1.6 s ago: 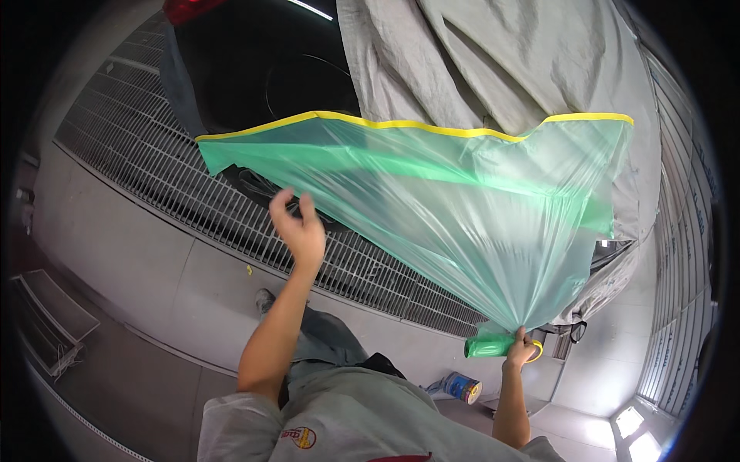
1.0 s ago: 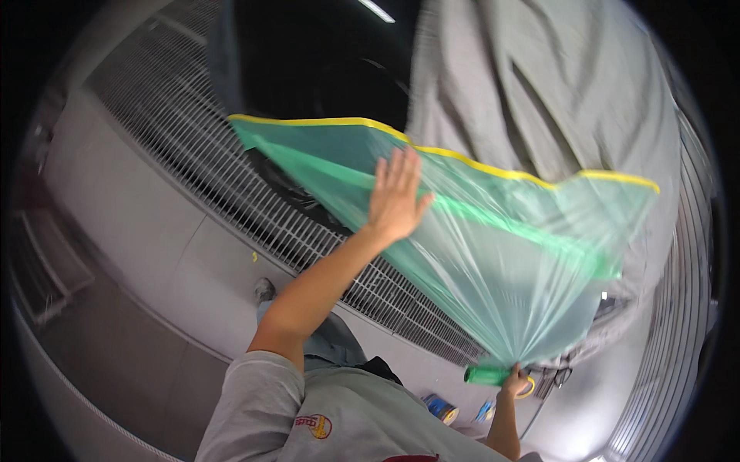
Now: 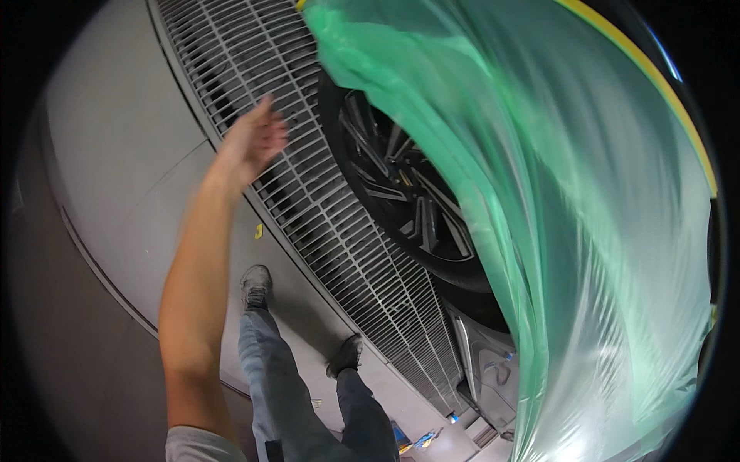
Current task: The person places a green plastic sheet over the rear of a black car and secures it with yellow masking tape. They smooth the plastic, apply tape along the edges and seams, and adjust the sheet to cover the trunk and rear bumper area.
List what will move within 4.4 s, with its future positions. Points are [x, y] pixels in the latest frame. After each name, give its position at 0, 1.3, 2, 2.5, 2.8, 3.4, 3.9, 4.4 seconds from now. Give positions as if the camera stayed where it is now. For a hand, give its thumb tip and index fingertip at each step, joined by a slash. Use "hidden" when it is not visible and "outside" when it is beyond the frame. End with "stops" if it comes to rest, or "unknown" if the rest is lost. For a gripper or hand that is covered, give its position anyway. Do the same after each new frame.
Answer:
green plastic masking sheet: [567, 196] [459, 234] [458, 256] [495, 228] [522, 228] [522, 228] [448, 201] [413, 123]
green masking film roll: hidden hidden [538, 433] [528, 432] [481, 442] [412, 437] [328, 288] [313, 185]
yellow masking tape roll: hidden hidden hidden hidden hidden [454, 397] [375, 247] [346, 183]
left hand: [270, 96]/[279, 117] [277, 236]/[277, 244] [330, 274]/[333, 278] [356, 295]/[356, 303] [313, 331]/[314, 335] [270, 144]/[276, 146] [337, 61]/[344, 51] [302, 36]/[324, 28]
right hand: outside [508, 461]/outside [559, 432]/[557, 434] [550, 435]/[546, 435] [498, 442]/[500, 442] [424, 410]/[420, 405] [331, 249]/[341, 257] [335, 163]/[342, 177]

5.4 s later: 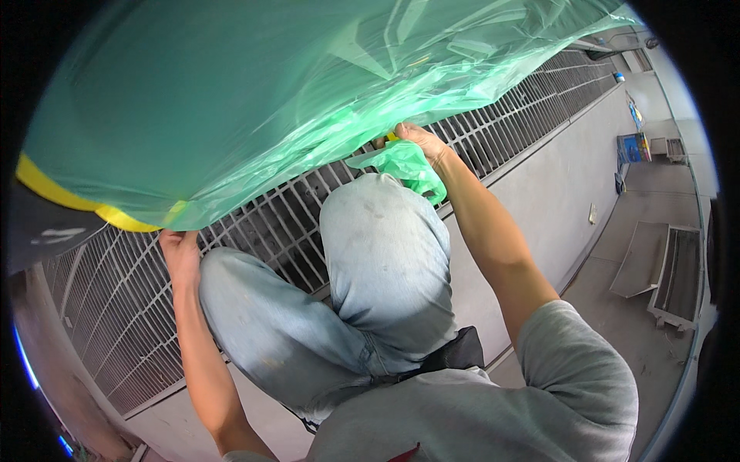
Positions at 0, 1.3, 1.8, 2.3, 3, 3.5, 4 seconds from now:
green plastic masking sheet: [277, 87] [275, 24] [325, 33] outside [339, 9] [326, 18] [394, 17]
green masking film roll: [414, 169] [492, 231] [486, 223] [402, 269] [334, 320] [324, 316] [491, 222]
yellow masking tape roll: [393, 136] hidden [494, 165] [444, 108] [396, 148] [386, 141] [553, 152]
left hand: [193, 217]/[192, 212] [167, 230]/[164, 234] [154, 202]/[144, 208] [148, 186]/[157, 196] [178, 173]/[178, 169] [164, 193]/[168, 193] [244, 170]/[243, 161]
right hand: [396, 123]/[377, 134] [475, 215]/[488, 203] [470, 193]/[484, 187] [399, 184]/[401, 153] [362, 231]/[361, 198] [346, 225]/[348, 191] [515, 173]/[513, 158]

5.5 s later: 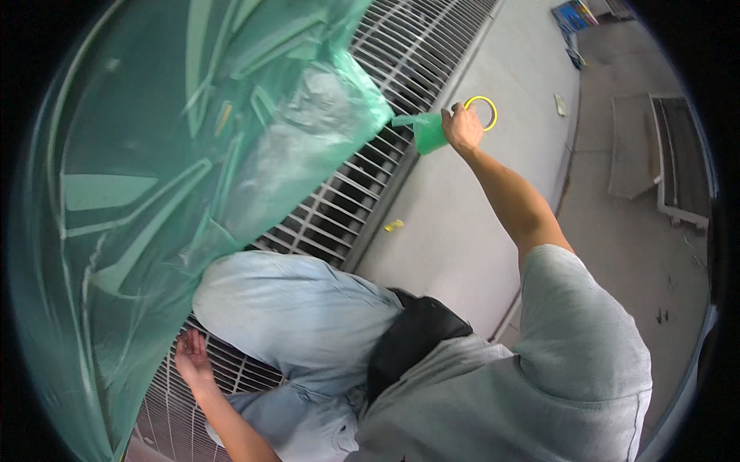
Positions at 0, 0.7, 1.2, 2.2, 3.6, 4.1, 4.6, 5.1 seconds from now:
green plastic masking sheet: [162, 173] [164, 204] [158, 66] stops
green masking film roll: [430, 133] [455, 169] [459, 175] stops
yellow masking tape roll: [480, 113] [501, 159] [516, 137] hidden [199, 430] [215, 429] outside hidden
long yellow tape strip: hidden hidden hidden hidden hidden hidden [177, 436] [111, 441]
left hand: [177, 340]/[183, 332] [171, 337]/[174, 329] [169, 343]/[155, 335] [149, 377]/[104, 412] [224, 425]/[211, 433] [226, 419]/[220, 425] [169, 416]/[175, 409] [133, 381]/[133, 371]
right hand: [444, 112]/[456, 114] [460, 150]/[479, 160] [471, 121]/[493, 114] unknown

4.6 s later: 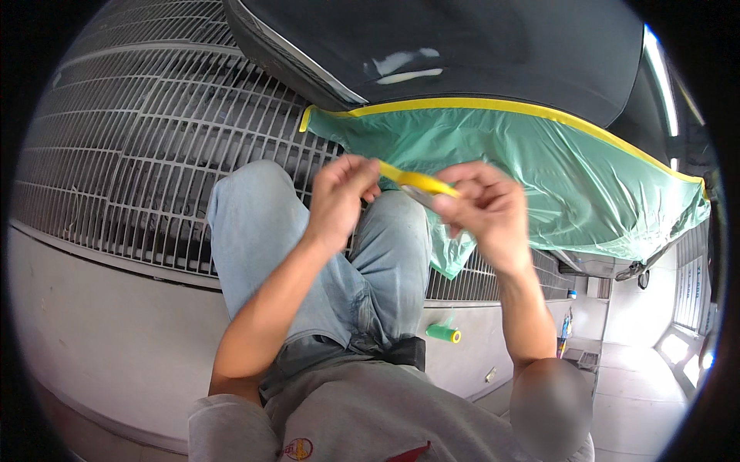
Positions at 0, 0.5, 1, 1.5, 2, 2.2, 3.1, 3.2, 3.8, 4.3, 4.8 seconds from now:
yellow masking tape roll: [431, 188] [570, 128] [572, 134] [578, 128] [577, 130] [576, 130] [571, 139] [572, 142] [571, 146] [614, 157] [623, 170]
long yellow tape strip: [391, 171] [444, 97] [443, 98] [445, 96] [453, 97] [456, 97] [478, 98] [480, 99] [491, 100] [515, 103] [535, 106]
left hand: [372, 158]/[376, 169] [344, 106]/[347, 110] [347, 106]/[350, 108] [352, 105]/[353, 107] [359, 104]/[364, 115] [364, 104]/[368, 117] [455, 92]/[466, 133] [456, 92]/[466, 132] [476, 92]/[482, 135] [493, 92]/[506, 144] [511, 94]/[532, 154]
right hand: [446, 196]/[450, 176] [620, 125]/[602, 104] [624, 130]/[606, 108] [629, 126]/[611, 102] [627, 127]/[612, 109] [625, 127]/[610, 107] [615, 132]/[605, 123] [615, 134]/[606, 126] [612, 132]/[602, 123] [652, 150]/[642, 144] [655, 158]/[647, 157]

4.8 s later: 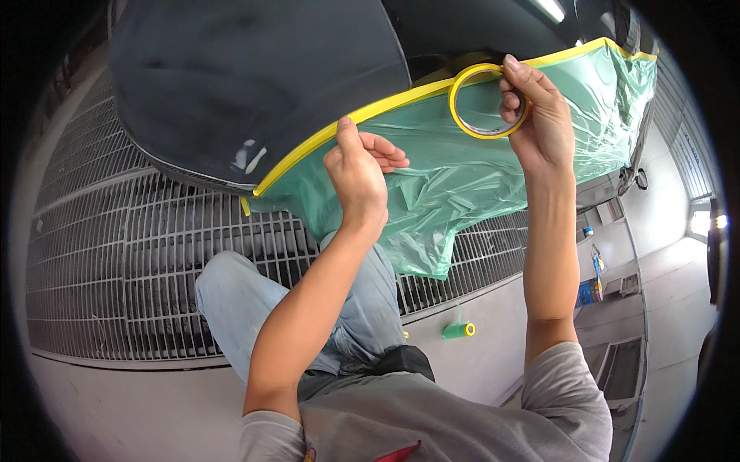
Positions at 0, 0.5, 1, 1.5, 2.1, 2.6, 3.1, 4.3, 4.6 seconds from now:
yellow masking tape roll: [488, 102] [495, 105] [532, 121] [555, 138] [435, 228] [412, 257] [404, 276] [546, 232] [558, 211]
long yellow tape strip: [347, 120] [365, 113] [379, 110] [367, 118] [366, 115] [366, 115] [366, 115] hidden hidden
short yellow tape piece: hidden hidden hidden hidden hidden hidden hidden [540, 210] [555, 190]
left hand: [338, 118]/[389, 152] [405, 93]/[426, 138] [447, 85]/[448, 126] [471, 88]/[470, 132] [359, 180]/[312, 151] [288, 229]/[255, 221] [398, 271]/[390, 263] [491, 212]/[486, 204] [482, 224]/[476, 218]
right hand: [513, 62]/[509, 68] [504, 65]/[504, 74] [502, 89]/[501, 87] [580, 112]/[568, 113] [443, 226]/[442, 210] [403, 258]/[419, 228] [389, 286]/[407, 246] [542, 212]/[537, 214] [556, 189]/[553, 193]

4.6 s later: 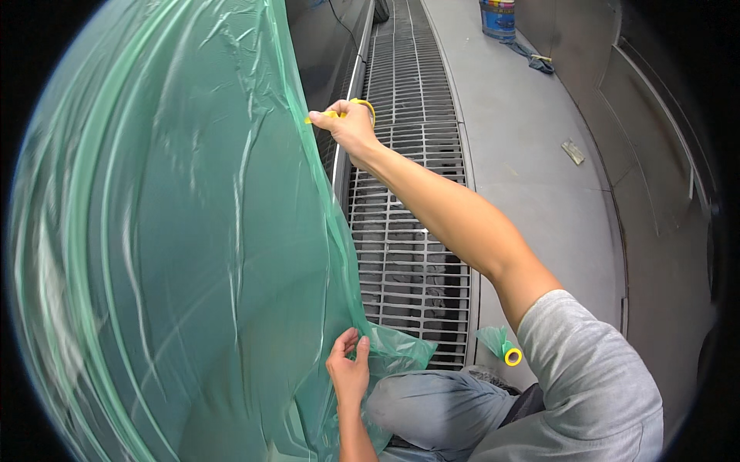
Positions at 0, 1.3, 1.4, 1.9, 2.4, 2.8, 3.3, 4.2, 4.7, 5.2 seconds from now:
green plastic masking sheet: [197, 231] [197, 231] [197, 231] [197, 231] [197, 231] [197, 231] [197, 231] [109, 41] [123, 35] [120, 40]
green masking film roll: [506, 351] [506, 351] [506, 351] [492, 346] hidden hidden hidden outside outside outside
yellow masking tape roll: [361, 113] [444, 174] [501, 236] [529, 335] [669, 102] hidden hidden outside outside outside
short yellow tape piece: [312, 119] hidden hidden [335, 120] [335, 120] hidden hidden hidden hidden hidden
left hand: [363, 339]/[353, 332] [382, 307]/[375, 299] [380, 314]/[372, 303] [448, 409]/[432, 390] [700, 172]/[513, 33] unknown
right hand: [308, 117]/[320, 121] [408, 195]/[422, 195] [458, 266]/[473, 250] [494, 356]/[504, 342] [677, 140]/[593, 47] unknown

